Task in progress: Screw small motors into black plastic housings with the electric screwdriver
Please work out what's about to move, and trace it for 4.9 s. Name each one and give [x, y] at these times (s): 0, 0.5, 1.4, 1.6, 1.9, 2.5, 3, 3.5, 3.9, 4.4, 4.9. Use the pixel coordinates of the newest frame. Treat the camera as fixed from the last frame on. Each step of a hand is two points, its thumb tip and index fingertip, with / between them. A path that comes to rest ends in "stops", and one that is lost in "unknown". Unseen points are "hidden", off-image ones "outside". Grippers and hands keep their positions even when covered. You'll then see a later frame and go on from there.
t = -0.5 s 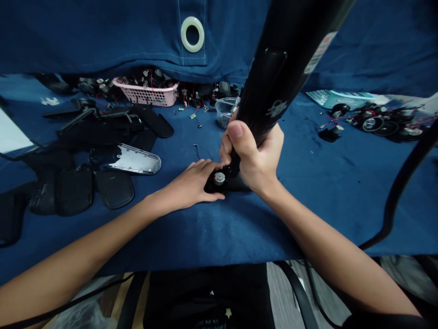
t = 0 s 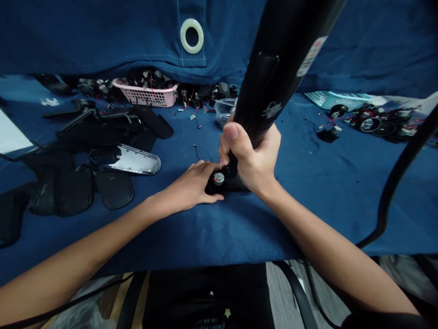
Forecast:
black electric screwdriver: [267, 84] [265, 86] [354, 97] [324, 87] [259, 147] [258, 151] stops
black housing with fitted motor: [230, 184] [230, 183] [236, 179] [235, 181] [224, 179] [212, 160] [218, 167] [217, 169] [270, 94] [245, 87] [235, 86]
left hand: [223, 197]/[224, 167] [222, 197]/[225, 166] [223, 196]/[225, 171] [220, 196]/[225, 171] [208, 186]/[220, 157] [197, 156]/[190, 134] [207, 168]/[203, 152] [204, 169]/[203, 150] [189, 149]/[188, 129] [193, 157]/[199, 145] [191, 158]/[197, 148]
right hand: [224, 125]/[227, 124] [220, 132]/[226, 125] [257, 122]/[250, 136] [262, 123]/[258, 135] [249, 146]/[250, 165] [246, 161]/[253, 170] [227, 180]/[226, 175] [225, 182]/[227, 180] [282, 98]/[284, 108] [248, 84]/[246, 85] [231, 92]/[231, 88]

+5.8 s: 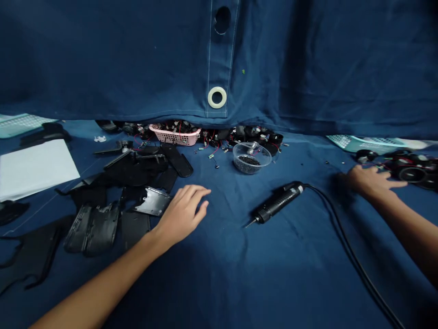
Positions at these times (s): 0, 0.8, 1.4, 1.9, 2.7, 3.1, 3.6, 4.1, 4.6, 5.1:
small motor with red wires: hidden [295, 276] [245, 280] [239, 278] [242, 261] [250, 265] [244, 248] [246, 247] stops
glossy black plastic housing shell: [149, 201] [150, 204] [201, 222] [198, 242] [192, 243] [192, 243] [199, 223] [209, 236] [226, 249] [226, 246]
left hand: [205, 202]/[210, 193] [167, 214]/[179, 196] [208, 225]/[196, 188] [208, 266]/[205, 230] [247, 282]/[247, 251] [238, 262]/[239, 228] [204, 227]/[211, 205] [208, 245]/[222, 226] [225, 269]/[234, 241] [226, 259]/[236, 243]

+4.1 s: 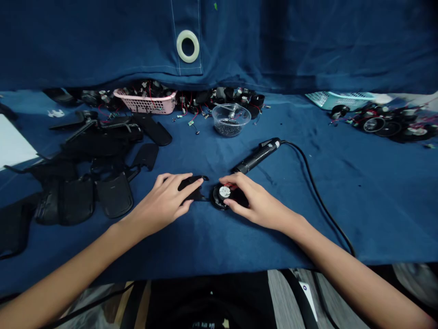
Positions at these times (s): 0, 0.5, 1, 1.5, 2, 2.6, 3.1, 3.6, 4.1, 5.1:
glossy black plastic housing shell: [188, 189] [202, 195] [202, 193] [202, 193] [203, 190] [205, 191] stops
left hand: [190, 200]/[202, 182] [205, 214]/[212, 191] [205, 206]/[215, 193] [206, 209]/[216, 197] [205, 207]/[215, 193] [209, 211]/[215, 203] stops

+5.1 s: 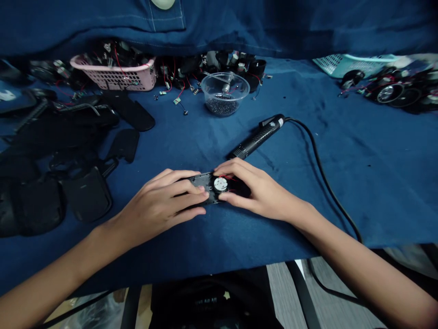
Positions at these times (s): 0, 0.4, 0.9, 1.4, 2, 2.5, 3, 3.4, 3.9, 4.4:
left hand: [200, 208]/[208, 198] [200, 209]/[208, 197] [194, 204]/[216, 202] [195, 205]/[215, 202] [195, 204]/[214, 201] [185, 203]/[209, 200] [184, 203]/[208, 201] [184, 202]/[208, 201] [182, 201]/[208, 201] [187, 206]/[209, 202]
right hand: [222, 200]/[214, 178] [220, 209]/[208, 173] [220, 209]/[208, 173] [221, 207]/[212, 174] [219, 210]/[210, 172] [220, 211]/[212, 173] [219, 197]/[218, 184] [221, 198]/[213, 175] [217, 208]/[206, 176] [216, 208]/[206, 174]

